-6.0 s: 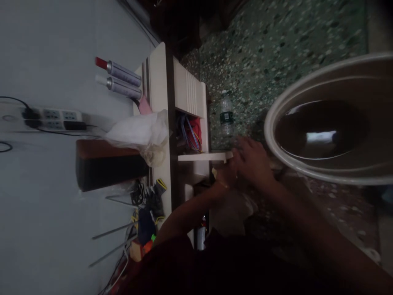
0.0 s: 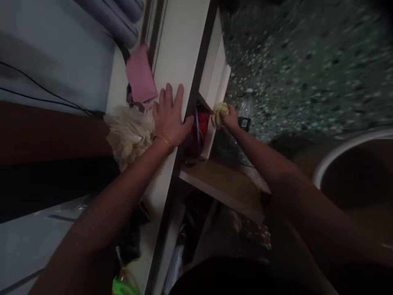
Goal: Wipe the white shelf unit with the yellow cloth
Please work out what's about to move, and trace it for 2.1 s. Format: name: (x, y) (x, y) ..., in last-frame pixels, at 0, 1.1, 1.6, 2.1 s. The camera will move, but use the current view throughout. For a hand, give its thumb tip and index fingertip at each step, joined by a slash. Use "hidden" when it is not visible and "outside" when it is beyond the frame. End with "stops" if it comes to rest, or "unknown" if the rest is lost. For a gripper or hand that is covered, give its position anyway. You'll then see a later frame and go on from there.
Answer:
white cabinet door: (224, 188) hidden hidden (200, 139)
left hand: (194, 117)/(182, 85) (197, 117)/(182, 85) (194, 111)/(180, 86) (189, 105)/(179, 87)

